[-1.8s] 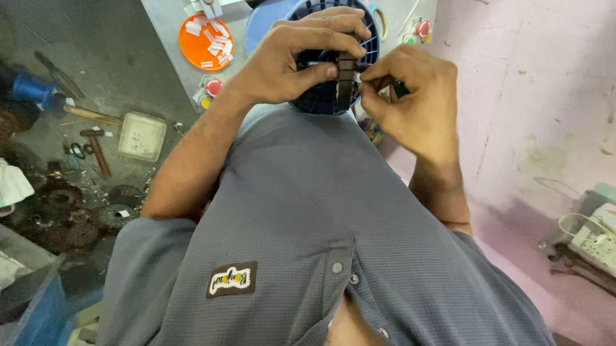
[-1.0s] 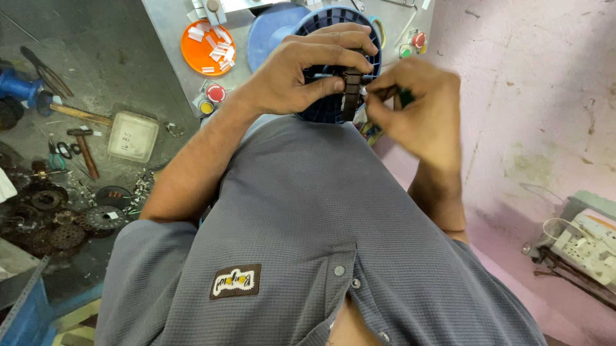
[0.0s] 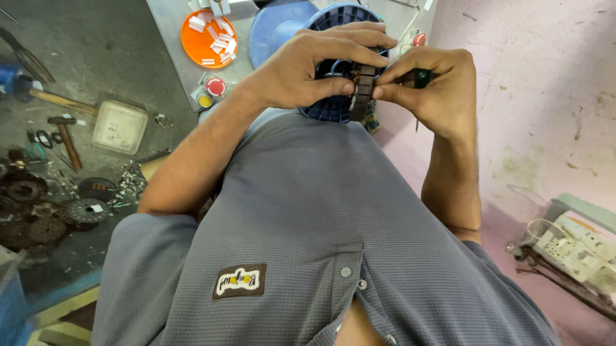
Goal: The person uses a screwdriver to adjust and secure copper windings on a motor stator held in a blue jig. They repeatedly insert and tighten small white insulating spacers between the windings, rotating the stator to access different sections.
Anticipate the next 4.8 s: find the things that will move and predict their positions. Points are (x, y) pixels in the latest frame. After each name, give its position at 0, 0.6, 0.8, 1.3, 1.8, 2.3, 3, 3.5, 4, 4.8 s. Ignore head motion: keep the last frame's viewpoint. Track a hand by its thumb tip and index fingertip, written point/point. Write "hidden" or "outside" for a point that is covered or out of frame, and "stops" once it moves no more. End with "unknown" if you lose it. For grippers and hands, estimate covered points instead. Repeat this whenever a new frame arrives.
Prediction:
dark brown motor stator with shaft: (364, 85) (360, 81) (367, 72) (375, 77) (375, 78) (379, 81) (386, 66) stops
green-handled screwdriver: (421, 81) (457, 71) (447, 85) (411, 127) (429, 113) (436, 90) (494, 132) (394, 239) (431, 250) (406, 117)
left hand: (353, 96)/(381, 61) (346, 87)/(377, 55) (351, 111)/(374, 36) (345, 98)/(371, 50) (348, 85)/(368, 50) (357, 84)/(368, 59) (217, 3)/(207, 1) (218, 25)/(210, 18) (216, 22)/(206, 9) (354, 93)/(356, 79)
right hand: (375, 91)/(386, 79) (459, 68)/(494, 43) (438, 82)/(485, 68) (388, 115)/(446, 135) (401, 99)/(454, 109) (406, 77)/(468, 75) (451, 130)/(504, 120) outside/(421, 325) (428, 326)/(393, 305) (364, 93)/(374, 83)

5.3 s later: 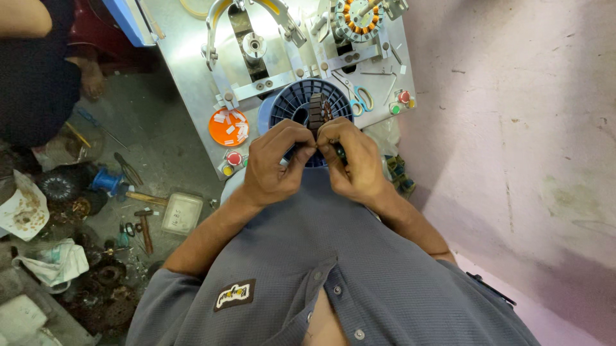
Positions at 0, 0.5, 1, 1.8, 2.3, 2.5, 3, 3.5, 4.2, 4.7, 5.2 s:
dark brown motor stator with shaft: (319, 112) (319, 112) (318, 121) (317, 127) (313, 129) (312, 129) (312, 132) (310, 125) (314, 130) (317, 126) (319, 125)
green-handled screwdriver: (340, 152) (358, 155) (360, 148) (348, 158) (359, 130) (365, 125) (362, 116) (397, 106) (357, 163) (383, 134) (361, 118)
white insulating spacer: (318, 140) (326, 142) (334, 131) (330, 135) (331, 135) (333, 136) hidden hidden hidden hidden hidden
left hand: (312, 147)/(307, 141) (319, 145)/(316, 138) (315, 134)/(311, 105) (316, 140)/(325, 115) (315, 136)/(326, 112) (314, 140)/(325, 110) (318, 144)/(325, 111) (331, 164)/(322, 96) (315, 141)/(322, 115) (314, 134)/(324, 114) (318, 136)/(328, 118)
right hand: (323, 144)/(323, 138) (329, 145)/(333, 137) (334, 136)/(342, 131) (333, 140)/(334, 137) (337, 137)/(337, 129) (337, 138)/(339, 130) (335, 133)/(347, 124) (393, 98)/(413, 80) (349, 152)/(376, 165) (358, 128)/(404, 118) (345, 125)/(371, 101)

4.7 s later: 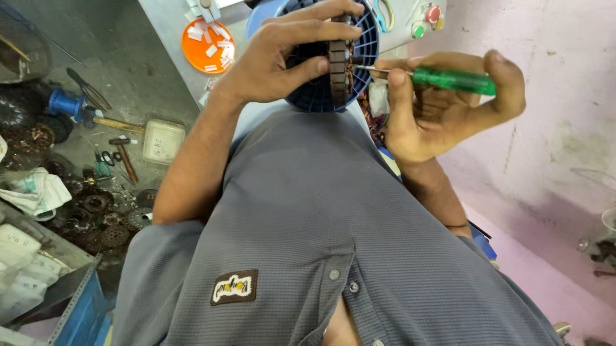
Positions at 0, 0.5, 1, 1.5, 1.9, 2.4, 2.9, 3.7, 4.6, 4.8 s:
dark brown motor stator with shaft: (340, 62) (345, 59) (347, 59) (355, 67) (363, 74) (363, 74) (363, 74) (363, 74) (350, 69) (351, 69)
green-handled screwdriver: (435, 78) (407, 48) (431, 54) (401, 72) (508, 79) (454, 67) (452, 77) (395, 126) (395, 105) (383, 110)
white insulating spacer: hidden hidden hidden hidden hidden hidden hidden (353, 119) (364, 75) (363, 75)
left hand: (329, 68)/(345, 36) (335, 72)/(350, 42) (335, 67)/(350, 39) (339, 72)/(352, 36) (222, 49)/(213, 28) (223, 59)/(216, 51) (223, 47)/(214, 43) (343, 114)/(346, 108) (335, 82)/(366, 44) (341, 86)/(365, 52)
right hand: (395, 63)/(480, 56) (375, 56)/(432, 23) (388, 60)/(482, 31) (372, 73)/(423, 48) (462, 77)/(577, 44) (415, 64)/outside (410, 75)/(447, 25) (360, 108)/(362, 106) (368, 79)/(378, 74) (366, 79)/(372, 78)

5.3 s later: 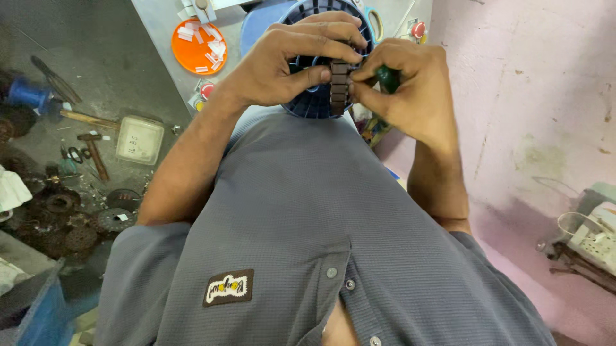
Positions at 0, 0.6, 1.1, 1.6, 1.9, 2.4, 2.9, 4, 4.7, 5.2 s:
dark brown motor stator with shaft: (340, 79) (340, 83) (333, 84) outside outside outside outside stops
green-handled screwdriver: (387, 78) (404, 66) (411, 64) (374, 84) (366, 75) (363, 23) (325, 14) stops
left hand: (335, 83)/(356, 58) (327, 100)/(358, 54) (342, 137)/(361, 18) outside outside outside outside outside (362, 52)/(370, 43) (360, 35)/(374, 17)
right hand: (355, 85)/(361, 75) (355, 84)/(368, 74) (386, 59)/(398, 41) (359, 83)/(368, 66) (362, 82)/(365, 53) (368, 29)/(368, 2) outside outside (397, 42)/(392, 36) outside

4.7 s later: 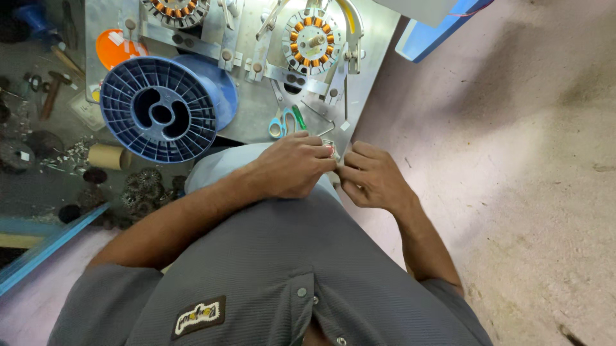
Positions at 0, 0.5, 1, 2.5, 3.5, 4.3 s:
metal hex key: (320, 115) (320, 115) (320, 115) (311, 122) (304, 115) (304, 115)
left hand: (317, 173)/(325, 169) (320, 160)/(333, 153) (296, 137)/(299, 131) (312, 99)/(313, 93) (299, 77)/(298, 64) (299, 79)/(296, 62)
right hand: (344, 175)/(341, 171) (350, 105)/(348, 103) (324, 123)/(330, 114) (304, 120)/(306, 122) (310, 101)/(304, 112) (311, 101)/(305, 113)

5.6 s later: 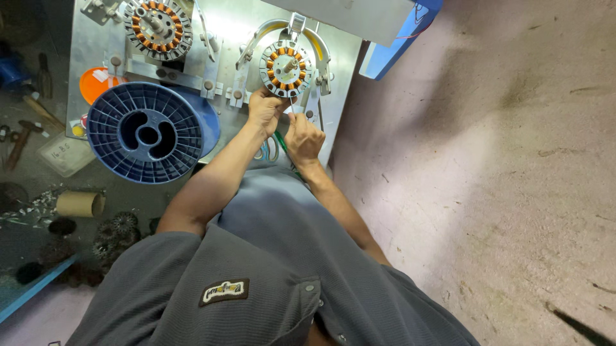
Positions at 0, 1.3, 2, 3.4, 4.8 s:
grey stator with bright copper windings: (286, 68) (308, 104) (276, 138) (292, 160) (309, 167)
metal hex key: (293, 111) (305, 150) hidden (357, 144) hidden
left hand: (285, 99)/(285, 82) (279, 74)/(292, 82) (226, 113)/(251, 119) (267, 132)/(280, 141) (312, 197)/(323, 157)
right hand: (290, 110)/(294, 120) (301, 150)/(310, 142) (292, 168)/(296, 141) (304, 167)/(312, 167) unknown

